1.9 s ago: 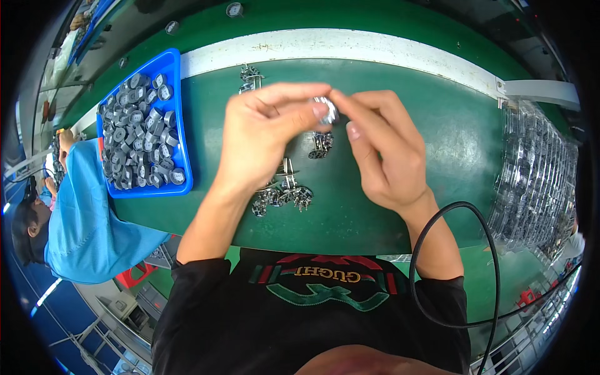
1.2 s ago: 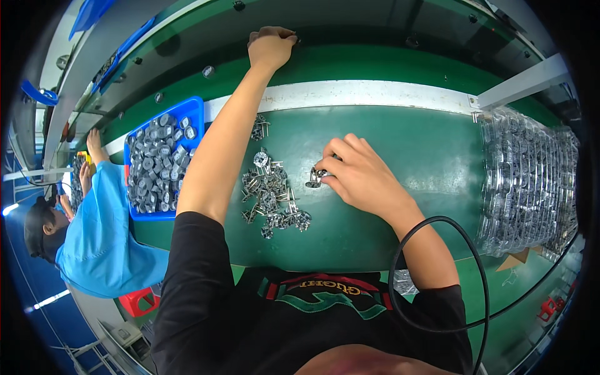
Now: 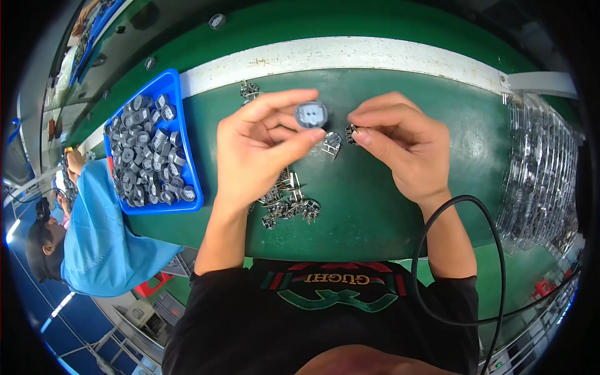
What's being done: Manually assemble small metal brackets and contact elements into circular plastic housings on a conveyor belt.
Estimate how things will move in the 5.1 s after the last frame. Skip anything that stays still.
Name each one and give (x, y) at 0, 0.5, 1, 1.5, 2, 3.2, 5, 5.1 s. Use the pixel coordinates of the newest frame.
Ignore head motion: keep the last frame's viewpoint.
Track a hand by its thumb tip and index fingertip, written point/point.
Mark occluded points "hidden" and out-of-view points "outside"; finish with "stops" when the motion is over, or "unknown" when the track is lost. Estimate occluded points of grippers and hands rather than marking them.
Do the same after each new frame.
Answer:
round gray plastic housing: (311, 114) (338, 142) (332, 126) (306, 3) (446, 4) stops
round gray plastic housing: (217, 21) hidden hidden hidden hidden (351, 122) outside outside
pronged metal contact insert: (352, 134) (343, 142) (336, 125) (307, 2) (446, 2) stops
pronged metal contact insert: (332, 142) (332, 142) (332, 142) (328, 149) (336, 152) (369, 124) outside outside
left hand: (312, 139)/(308, 93) (340, 161)/(344, 119) (328, 141)/(331, 110) (296, 4)/(293, 0) outside (335, 133)/(336, 101) outside outside
right hand: (359, 135)/(355, 120) (349, 140)/(349, 131) (353, 134)/(349, 120) (342, 162)/(329, 153) (342, 159)/(335, 149) (372, 127)/(375, 107) (335, 144)/(337, 127) (333, 146)/(335, 129)

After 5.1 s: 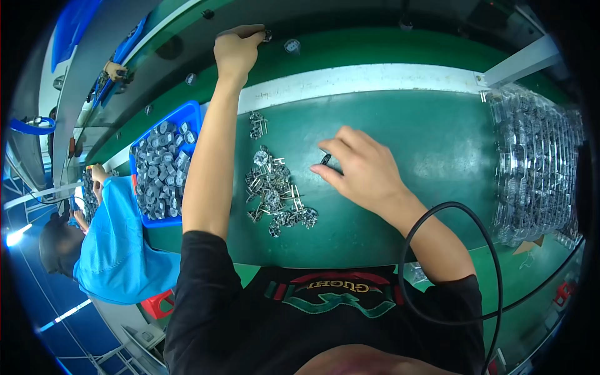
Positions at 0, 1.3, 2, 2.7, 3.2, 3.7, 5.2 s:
round gray plastic housing: (266, 36) (301, 23) (301, 23) (301, 23) (301, 23) (301, 23) hidden
round gray plastic housing: (292, 45) (341, 51) (341, 138) (339, 140) (291, 67) (400, 17) (400, 17)
round gray plastic housing: (191, 80) (191, 80) (191, 80) (191, 80) (191, 80) (191, 80) (312, 135)
pronged metal contact insert: (268, 36) (301, 21) (301, 21) (301, 21) (301, 21) (301, 21) hidden
pronged metal contact insert: (325, 158) (349, 122) (344, 137) (339, 135) (293, 65) (401, 15) (401, 15)
pronged metal contact insert: hidden hidden hidden hidden (310, 213) (311, 204) (344, 132)
left hand: (264, 37)/(263, 31) (344, 58)/(342, 41) (337, 152)/(342, 121) (327, 139)/(336, 119) (278, 70)/(281, 56) (239, 33)/(240, 33) (315, 154)/(312, 122)
right hand: (327, 161)/(328, 147) (353, 119)/(352, 112) (346, 131)/(345, 125) (337, 139)/(340, 133) (329, 154)/(328, 142) (316, 211)/(311, 199) (346, 139)/(338, 127)

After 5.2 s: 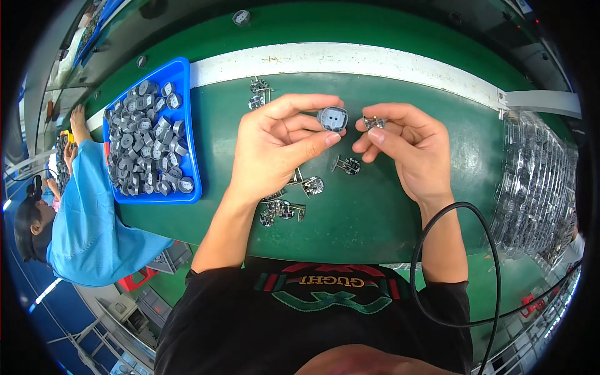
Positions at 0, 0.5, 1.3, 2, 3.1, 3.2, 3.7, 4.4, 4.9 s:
round gray plastic housing: (333, 118) (342, 128) (347, 137) (350, 145) (314, 8) outside outside (401, 2) (401, 2)
round gray plastic housing: (241, 17) (241, 17) (241, 17) (241, 17) (241, 17) (241, 17) (241, 17) (383, 96) (374, 127)
pronged metal contact insert: (374, 123) (371, 130) (353, 137) (355, 145) (322, 8) outside outside (487, 26) (487, 26)
pronged metal contact insert: (350, 166) (350, 166) (350, 166) (350, 166) (349, 164) (345, 164) (357, 135) (400, 113) (378, 127)
left hand: (330, 140)/(331, 101) (341, 146)/(342, 104) (346, 158)/(349, 121) (340, 160)/(347, 124) (310, 7)/outside outside outside (371, 109)/(381, 79) (356, 141)/(368, 107)
right hand: (371, 130)/(362, 113) (361, 136)/(361, 120) (360, 137)/(367, 132) (360, 140)/(368, 136) (356, 164)/(352, 149) (351, 168)/(351, 158) (363, 134)/(365, 131) (399, 111)/(405, 95) (382, 124)/(388, 117)

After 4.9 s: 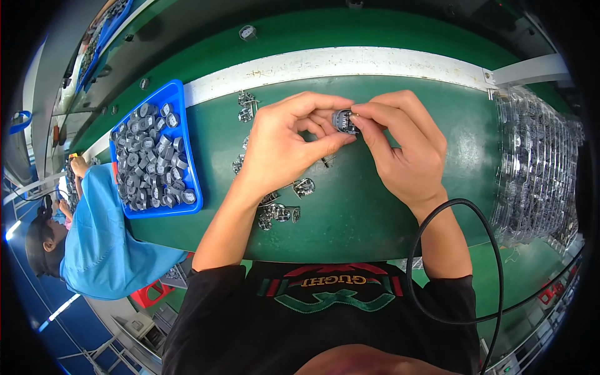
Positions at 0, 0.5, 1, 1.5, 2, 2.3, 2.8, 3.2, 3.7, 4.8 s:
round gray plastic housing: (342, 121) (334, 117) (357, 99) (259, 10) outside stops
round gray plastic housing: (247, 33) (247, 33) (247, 33) (247, 33) (320, 15) (324, 46) (334, 126) (335, 128) (297, 53) (368, 21)
round gray plastic housing: (144, 83) (144, 83) (144, 83) (144, 83) (144, 83) (144, 83) (144, 83) (144, 83) (144, 83) (275, 58)
pronged metal contact insert: (349, 121) (338, 116) (347, 97) (260, 11) outside outside stops
pronged metal contact insert: (327, 161) (327, 161) (327, 161) (322, 145) (348, 113) (360, 116) (344, 127) (342, 130) (299, 51) (369, 19)
pronged metal contact insert: (304, 187) (304, 187) (304, 187) (304, 187) (304, 187) (304, 187) (304, 187) (304, 187) (304, 187) (337, 150)
left hand: (339, 140)/(346, 105) (339, 132)/(343, 104) (327, 91)/(335, 71) (251, 11)/(250, 10) (305, 28)/(323, 16) (314, 77)/(321, 49) (335, 148)/(334, 111) (337, 147)/(339, 115) (294, 53)/(296, 41) (284, 74)/(279, 48)
right hand: (358, 119)/(360, 111) (351, 117)/(352, 108) (341, 120)/(340, 107) (327, 161)/(326, 152) (344, 118)/(340, 109) (361, 111)/(356, 101) (350, 124)/(349, 114) (351, 128)/(343, 112) (321, 167)/(322, 150) (327, 159)/(329, 145)

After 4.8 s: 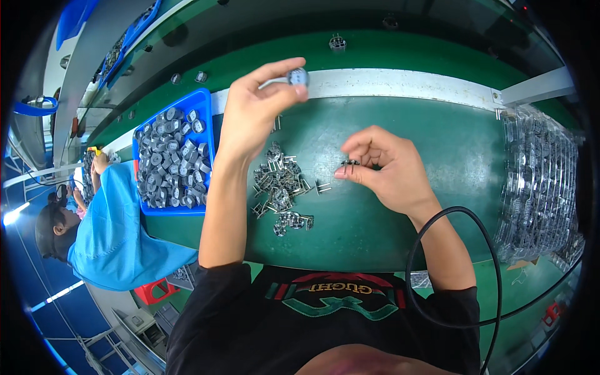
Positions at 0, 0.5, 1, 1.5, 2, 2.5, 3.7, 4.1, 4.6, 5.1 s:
round gray plastic housing: (298, 78) (337, 140) (340, 147) (483, 167) (308, 30) (442, 51) stops
round gray plastic housing: (201, 77) (201, 77) (201, 77) (201, 77) hidden hidden (328, 151) (339, 143) (335, 146) (272, 46)
pronged metal contact insert: (351, 165) (350, 141) (346, 149) (454, 161) (308, 30) (442, 49) stops
pronged metal contact insert: (322, 187) (322, 187) (321, 185) (321, 184) (320, 182) (331, 170) (344, 150) (351, 147) (339, 148) (274, 46)
left hand: (305, 93)/(301, 67) (351, 157)/(340, 125) (349, 162)/(341, 138) (325, 139)/(325, 113) (280, 33)/(280, 30) (264, 51)/(258, 43) (330, 149)/(343, 128) (339, 161)/(346, 129) (337, 157)/(343, 129) (269, 46)/(266, 41)
right hand: (341, 172)/(343, 160) (361, 144)/(362, 129) (357, 145)/(355, 136) (347, 154)/(344, 116) (325, 197)/(332, 192) (333, 176)/(339, 163) (358, 151)/(361, 139) (363, 147)/(366, 138) (353, 152)/(350, 140) (315, 206)/(317, 199)

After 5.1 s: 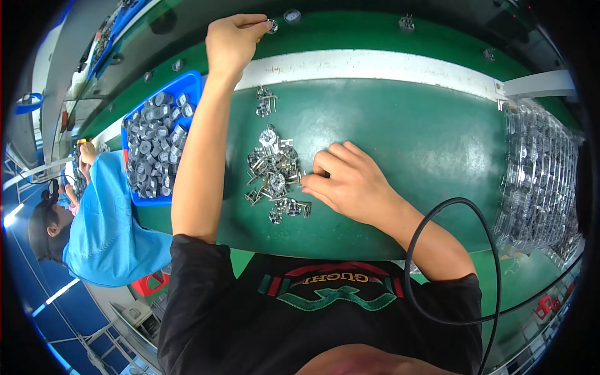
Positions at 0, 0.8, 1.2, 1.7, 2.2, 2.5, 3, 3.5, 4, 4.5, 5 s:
round gray plastic housing: (271, 25) (336, 18) (391, 21) stops
round gray plastic housing: (292, 16) (320, 20) (347, 104) (356, 133) (351, 125) (341, 83) (322, 20) stops
round gray plastic housing: (177, 65) (177, 65) (177, 65) (177, 65) (177, 65) (204, 56) (246, 47) (282, 43) (355, 124) stops
pronged metal contact insert: (273, 25) (336, 17) (391, 18) stops
pronged metal contact insert: (300, 178) (365, 107) (376, 121) (361, 131) (355, 122) (344, 80) (322, 18) stops
pronged metal contact insert: (304, 208) (304, 208) (304, 208) (304, 208) (304, 208) (304, 208) (334, 169) (355, 141) (363, 124) stops
left hand: (267, 26)/(264, 21) (310, 23)/(326, 8) (354, 119)/(342, 87) (361, 151)/(348, 122) (346, 120)/(348, 105) (293, 32)/(293, 29) (276, 9)/outside (291, 48)/(288, 22) (348, 137)/(359, 84) (355, 147)/(363, 92) (360, 142)/(359, 92)
right hand: (313, 191)/(316, 184) (368, 120)/(358, 107) (376, 121)/(378, 104) (366, 128)/(366, 120) (363, 127)/(357, 105) (314, 211)/(318, 186) (340, 170)/(333, 165) (351, 142)/(350, 135) (370, 121)/(369, 112) (367, 127)/(366, 121) (363, 125)/(368, 107)

